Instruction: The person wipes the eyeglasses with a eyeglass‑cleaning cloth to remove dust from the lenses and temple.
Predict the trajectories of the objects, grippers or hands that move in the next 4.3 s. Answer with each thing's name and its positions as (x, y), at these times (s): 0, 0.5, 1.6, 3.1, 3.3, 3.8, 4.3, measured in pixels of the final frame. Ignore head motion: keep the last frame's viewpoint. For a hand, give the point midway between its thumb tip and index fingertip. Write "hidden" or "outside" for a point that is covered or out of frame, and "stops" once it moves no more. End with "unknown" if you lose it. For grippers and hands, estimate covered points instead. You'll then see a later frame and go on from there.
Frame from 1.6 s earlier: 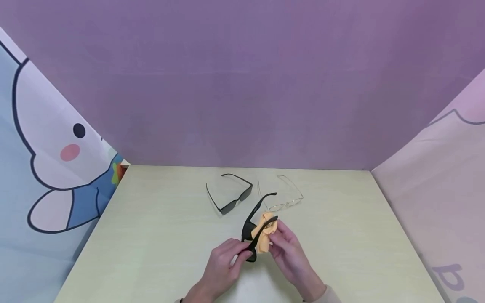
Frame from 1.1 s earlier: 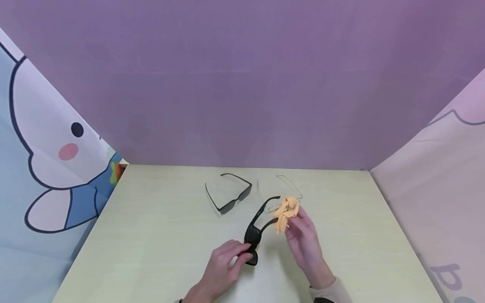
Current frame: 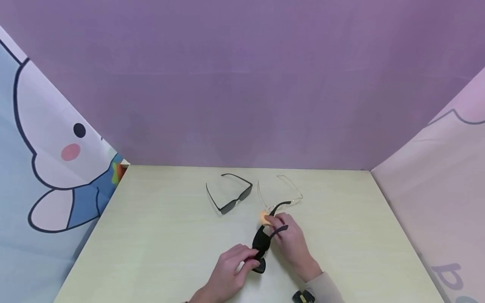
orange cleaning cloth: (266, 219) (268, 217) (278, 204) (267, 215) (259, 222) (278, 205) (295, 206)
right hand: (267, 221) (269, 218) (277, 206) (268, 215) (261, 221) (280, 206) (294, 205)

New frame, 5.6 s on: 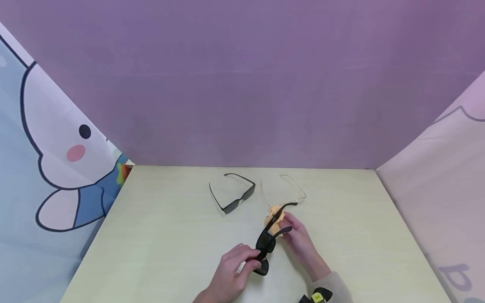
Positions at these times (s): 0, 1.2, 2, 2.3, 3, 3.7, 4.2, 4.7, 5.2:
thick-framed black sunglasses: (265, 247) (266, 247) (268, 246) (266, 246) (268, 245) (233, 220) (202, 216) (181, 214) (170, 216)
orange cleaning cloth: (274, 218) (287, 210) (286, 212) (278, 218) (280, 216) (283, 228) (285, 228) stops
left hand: (260, 260) (260, 261) (259, 259) (259, 259) (259, 259) (228, 238) (203, 229) (192, 227) (187, 229)
right hand: (277, 216) (288, 208) (288, 210) (280, 216) (282, 216) (284, 223) (287, 223) stops

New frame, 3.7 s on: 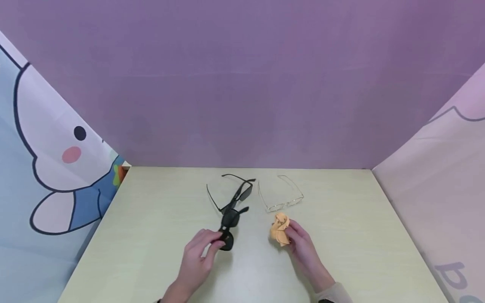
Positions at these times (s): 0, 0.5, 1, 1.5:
thick-framed black sunglasses: (230, 221) (198, 218) (177, 216) (167, 218)
left hand: (224, 240) (199, 231) (188, 228) (183, 231)

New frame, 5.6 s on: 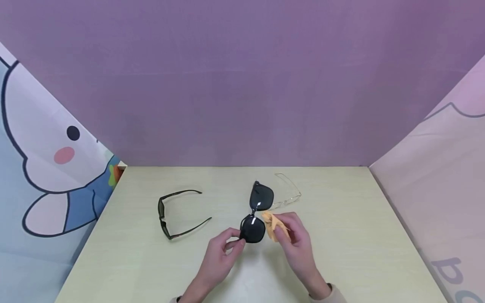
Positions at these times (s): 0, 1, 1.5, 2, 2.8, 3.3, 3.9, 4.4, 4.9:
orange cleaning cloth: (274, 226) (255, 226) (250, 233) (248, 237) (256, 225) (251, 237) (250, 237) (257, 227) (261, 222)
right hand: (271, 222) (254, 229) (251, 235) (250, 239) (255, 229) (251, 240) (251, 240) (256, 233) (261, 226)

